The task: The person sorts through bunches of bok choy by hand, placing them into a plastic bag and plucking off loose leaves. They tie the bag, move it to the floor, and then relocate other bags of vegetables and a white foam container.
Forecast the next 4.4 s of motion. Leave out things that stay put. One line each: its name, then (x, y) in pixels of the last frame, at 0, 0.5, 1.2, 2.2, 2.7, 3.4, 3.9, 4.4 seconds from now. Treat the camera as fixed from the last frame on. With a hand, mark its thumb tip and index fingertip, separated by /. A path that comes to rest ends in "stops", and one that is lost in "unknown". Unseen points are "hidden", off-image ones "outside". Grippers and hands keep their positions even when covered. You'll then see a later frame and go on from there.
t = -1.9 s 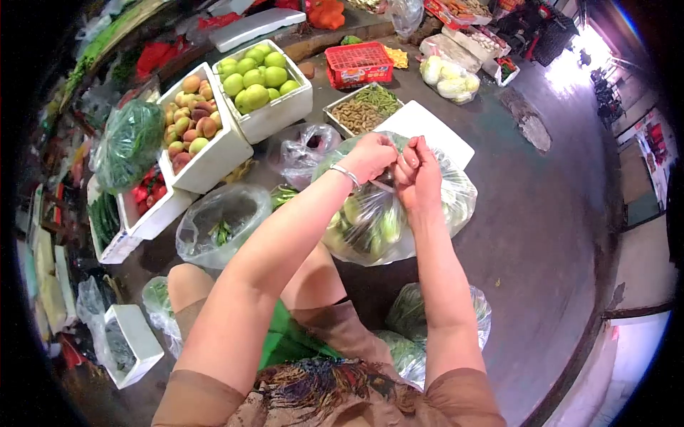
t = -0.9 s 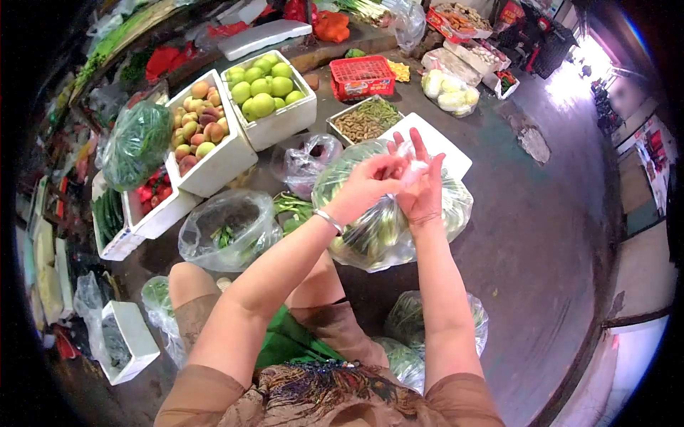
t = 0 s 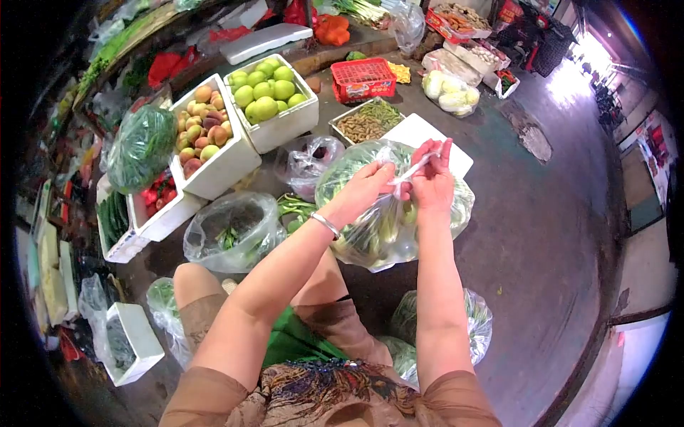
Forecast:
left hand: (394, 163)/(401, 173) (402, 189)/(388, 176) (407, 180)/(417, 172) (223, 263)/(219, 243) (193, 305)/(184, 292) (180, 310)/(175, 298) stops
right hand: (437, 155)/(448, 142) (450, 170)/(441, 163) (409, 176)/(402, 167) (394, 199)/(403, 172) (178, 409)/(165, 393) unknown

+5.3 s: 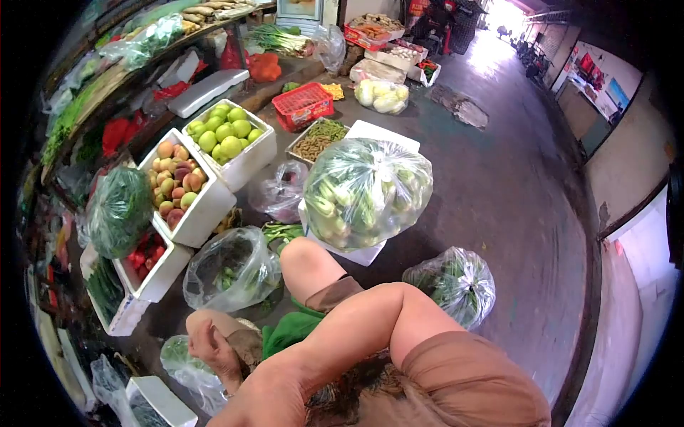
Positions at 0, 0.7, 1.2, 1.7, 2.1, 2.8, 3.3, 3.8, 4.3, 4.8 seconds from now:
left hand: (214, 332)/(210, 322) (216, 332)/(210, 322) (220, 327)/(209, 316) outside/(97, 353) outside/(184, 376) (394, 415)/(470, 341) (390, 407)/(462, 337) (389, 399)/(452, 334) (385, 393)/(441, 338) (382, 391)/(433, 345)

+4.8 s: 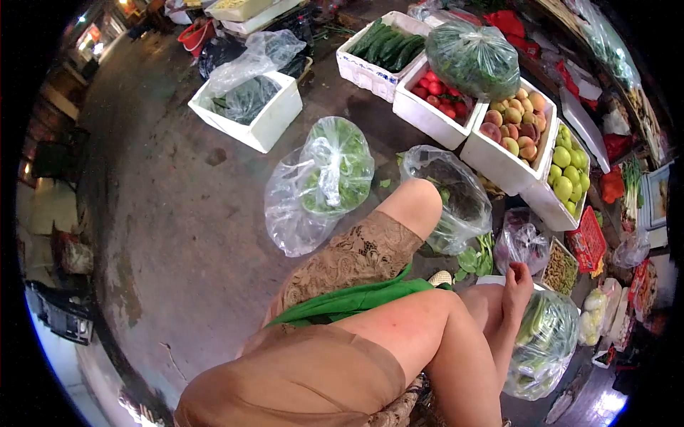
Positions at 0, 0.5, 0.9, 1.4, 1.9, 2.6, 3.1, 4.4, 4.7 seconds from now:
small clear bag of greens: (336, 165) (336, 165) (336, 165) (336, 165) (347, 161) (337, 198) (342, 177) (472, 229) (482, 232)
left hand: outside outside outside (426, 166)/(428, 139) (342, 190)/(343, 175) (328, 153)/(337, 143) (346, 159)/(358, 147) (506, 221)/(518, 210) (489, 258)/(505, 249)
right hand: (512, 269)/(512, 266) (512, 268)/(512, 265) (512, 269)/(512, 265) (513, 271)/(513, 268) (509, 265)/(509, 262) (509, 267)/(511, 263) (513, 270)/(514, 266) (519, 271)/(522, 266) (522, 276)/(536, 265)

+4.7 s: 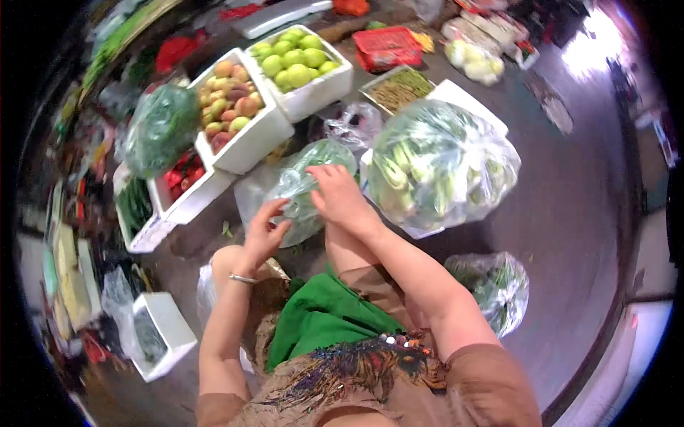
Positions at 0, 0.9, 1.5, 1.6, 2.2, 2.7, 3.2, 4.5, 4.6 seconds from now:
large clear bag of bok choy: (442, 164) (429, 168) (428, 166) (424, 161) (425, 146) (462, 132) (481, 151) (463, 162) (462, 162)
knotted clear bag of dark leafy greens: (491, 290) (491, 290) (491, 290) (491, 290) (491, 290) (491, 290) (491, 290) (501, 283) (502, 282)
left hand: (289, 223)/(287, 201) (294, 228)/(295, 212) (262, 275)/(270, 255) (254, 279)/(260, 256) (247, 236)/(261, 227) (263, 247)/(279, 234) (471, 150)/(479, 136) (467, 156)/(469, 144) (466, 156)/(468, 143)
right hand: (316, 194)/(309, 173) (462, 156)/(460, 132) (459, 154)/(456, 131) (461, 155)/(457, 131) (464, 161)/(456, 138) (450, 250)/(457, 216) (444, 376)/(446, 368) (508, 300)/(505, 296) (509, 299)/(506, 295)

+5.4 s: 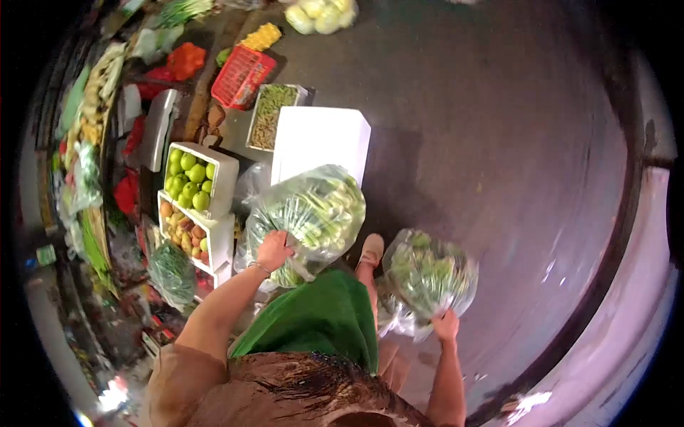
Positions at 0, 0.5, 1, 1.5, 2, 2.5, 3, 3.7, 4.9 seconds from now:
large clear bag of bok choy: (308, 216) (302, 216) (306, 242) stops
knotted clear bag of dark leafy greens: (430, 275) (458, 309) (528, 194) (496, 25) outside outside (161, 25) (128, 114) (159, 116)
left hand: (291, 252)/(284, 240) (287, 253)/(285, 245) (291, 133)/(291, 132) (310, 175)/(311, 176) (254, 119)/(258, 122) (177, 73)/(180, 78) (159, 51)/(163, 56) (139, 128)/(152, 130) (143, 140)/(144, 141)
right hand: (435, 316)/(441, 313) (452, 321)/(454, 322) (513, 191)/(513, 193) (502, 31)/(502, 32) outside outside (160, 5)/(161, 4) (112, 100)/(113, 99) (167, 88)/(169, 89)

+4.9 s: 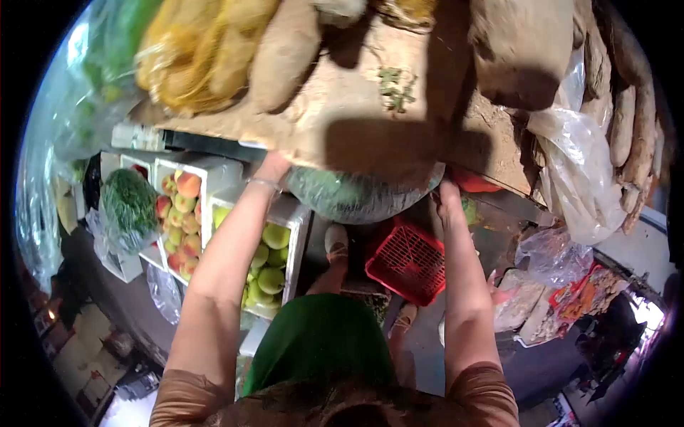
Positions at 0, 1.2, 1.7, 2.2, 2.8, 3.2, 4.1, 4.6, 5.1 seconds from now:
knotted clear bag of dark leafy greens: (363, 190) (378, 196) (396, 189) (400, 179) (404, 169) (404, 169) (404, 169) hidden hidden
left hand: (299, 133)/(299, 120) (328, 137)/(326, 119) (343, 150)/(341, 129) (357, 135)/(353, 116) (324, 345)/(309, 327) (339, 415)/(336, 405) (382, 417)/(377, 409) (395, 409)/(388, 400) (396, 409)/(389, 401)
right hand: (438, 170)/(433, 168) (424, 170)/(420, 162) (451, 180)/(442, 166) (469, 197)/(457, 182) (428, 352)/(426, 349) (482, 360)/(481, 353) (445, 362)/(442, 359) (402, 330)/(402, 329) (384, 314)/(388, 315)

